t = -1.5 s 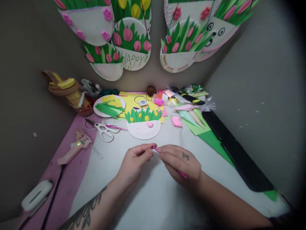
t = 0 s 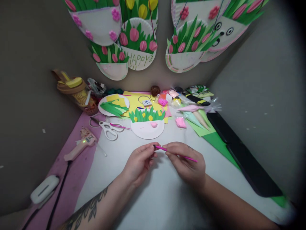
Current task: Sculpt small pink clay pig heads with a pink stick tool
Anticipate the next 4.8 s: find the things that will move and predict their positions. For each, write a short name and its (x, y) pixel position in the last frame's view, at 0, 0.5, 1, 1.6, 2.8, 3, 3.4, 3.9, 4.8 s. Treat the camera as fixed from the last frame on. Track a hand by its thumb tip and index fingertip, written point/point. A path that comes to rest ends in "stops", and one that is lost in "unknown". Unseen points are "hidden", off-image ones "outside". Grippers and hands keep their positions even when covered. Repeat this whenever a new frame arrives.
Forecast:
pink stick sculpting tool: (176, 154) (174, 157) (170, 164) (184, 156) (178, 162) (174, 160) (172, 159) (171, 159) (171, 156)
tiny dark clay piece: (155, 147) (156, 146) (154, 146) hidden (160, 143) (158, 142) (157, 142) (156, 143) (144, 142)
left hand: (157, 145)/(158, 145) (157, 145)/(159, 145) (154, 144)/(157, 143) (152, 142)/(151, 146) (150, 142)/(150, 149) (144, 150)/(144, 152) (142, 147)/(145, 149) (145, 149)/(149, 148) (143, 141)/(141, 144)
right hand: (169, 153)/(166, 152) (168, 154)/(162, 155) (165, 163)/(158, 158) (173, 153)/(172, 152) (174, 161)/(166, 159) (171, 158)/(164, 156) (169, 158)/(162, 156) (168, 157)/(161, 156) (167, 155)/(162, 156)

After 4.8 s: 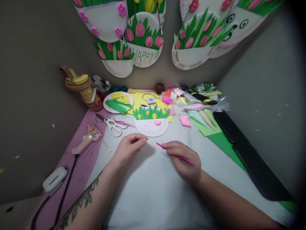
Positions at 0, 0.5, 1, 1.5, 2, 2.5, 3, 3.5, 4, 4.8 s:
pink stick sculpting tool: (175, 153) (170, 150) (170, 147) (171, 148) (172, 148) (173, 146) (174, 147) (173, 147) (174, 147) (176, 151)
tiny dark clay piece: (147, 139) (152, 150) stops
left hand: (147, 138)/(145, 141) (143, 136)/(141, 138) (145, 140)/(142, 143) (144, 142)/(145, 145) (143, 147)/(143, 148) (155, 152)/(153, 152) (149, 146)/(151, 146) (147, 148)/(152, 145) (142, 143)/(145, 142) (156, 148)/(153, 143)
right hand: (170, 152)/(166, 153) (168, 150)/(162, 150) (167, 148)/(162, 147) (168, 148)/(163, 147) (168, 148)/(163, 147) (169, 147)/(164, 146) (170, 147)/(164, 146) (170, 147)/(165, 146) (170, 147)/(165, 147) (169, 151)/(167, 151)

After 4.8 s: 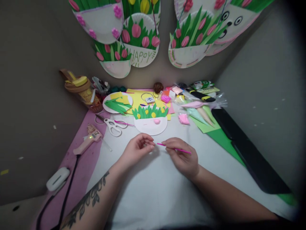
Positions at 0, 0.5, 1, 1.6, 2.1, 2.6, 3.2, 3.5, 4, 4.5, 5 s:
pink stick sculpting tool: (174, 148) (176, 155) (175, 156) (174, 158) (175, 155) (173, 149) (164, 143) (161, 143) stops
left hand: (155, 146)/(152, 142) (158, 148)/(152, 142) (158, 149)/(152, 142) (155, 147)/(154, 145) (152, 144)/(151, 141) (146, 141)/(147, 143) (146, 144)/(146, 139) (146, 144)/(148, 138) (146, 147)/(149, 138) (146, 150)/(151, 139) (153, 144)/(151, 133)
right hand: (168, 148)/(165, 148) (168, 155)/(166, 153) (168, 155)/(165, 155) (167, 155)/(162, 155) (170, 154)/(165, 151) (167, 149)/(162, 148) (164, 145)/(160, 142) (156, 146)/(154, 147) (153, 147)/(151, 150) (156, 147)/(154, 149) (157, 146)/(152, 144)

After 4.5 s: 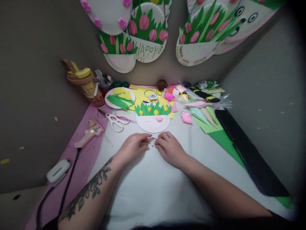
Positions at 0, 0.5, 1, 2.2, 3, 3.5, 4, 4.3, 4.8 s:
left hand: (148, 147)/(152, 136) (155, 141)/(153, 130) (159, 143)/(157, 138) (148, 134)/(145, 134) (146, 133)/(144, 133) (146, 133)/(144, 133) (148, 136)/(146, 134) (149, 139)/(148, 139) (149, 144)/(154, 145)
right hand: (157, 144)/(156, 146) (160, 144)/(155, 141) (163, 142)/(160, 141) (165, 143)/(167, 145) (157, 143)/(159, 144) (157, 143)/(158, 144) stops

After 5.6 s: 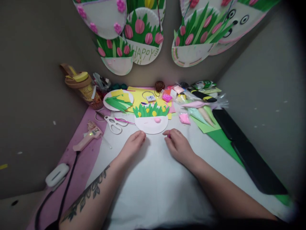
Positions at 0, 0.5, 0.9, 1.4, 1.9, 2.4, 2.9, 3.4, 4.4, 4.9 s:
pink stick sculpting tool: (169, 136) (162, 139) stops
left hand: (147, 132)/(145, 141) (152, 136)/(151, 143) (158, 141)/(152, 150) (154, 137)/(152, 151) (140, 128)/(157, 125) (129, 128)/(148, 122) (126, 128)/(145, 124) (124, 127)/(145, 122) stops
right hand: (166, 138)/(162, 136) (163, 142)/(156, 137) (159, 145)/(155, 144) (158, 144)/(154, 141) (157, 146)/(153, 145) (150, 162)/(146, 150) (152, 177)/(143, 151) (153, 173)/(144, 151) (151, 170)/(144, 152) (154, 151)/(149, 150)

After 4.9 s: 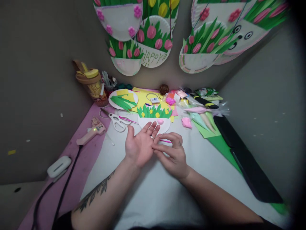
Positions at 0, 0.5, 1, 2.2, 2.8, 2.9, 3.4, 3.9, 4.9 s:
pink stick sculpting tool: (164, 141) (164, 141) (164, 141) (164, 141) (164, 141) (164, 141) (165, 140) (195, 136) (190, 152)
left hand: (130, 123)/(150, 120) (127, 122)/(143, 120) (122, 122)/(132, 121) (150, 127)/(161, 124) (165, 138)/(162, 142) (162, 135)/(159, 138) (141, 125)/(138, 122) (165, 137)/(163, 137) (169, 141)/(165, 139)
right hand: (157, 149)/(152, 148) (160, 144)/(158, 144) (150, 145)/(151, 146) (164, 139)/(163, 141) (167, 139)/(164, 136) (165, 139)/(165, 135) (169, 139)/(167, 140) (182, 138)/(183, 138) (177, 150)/(174, 149)

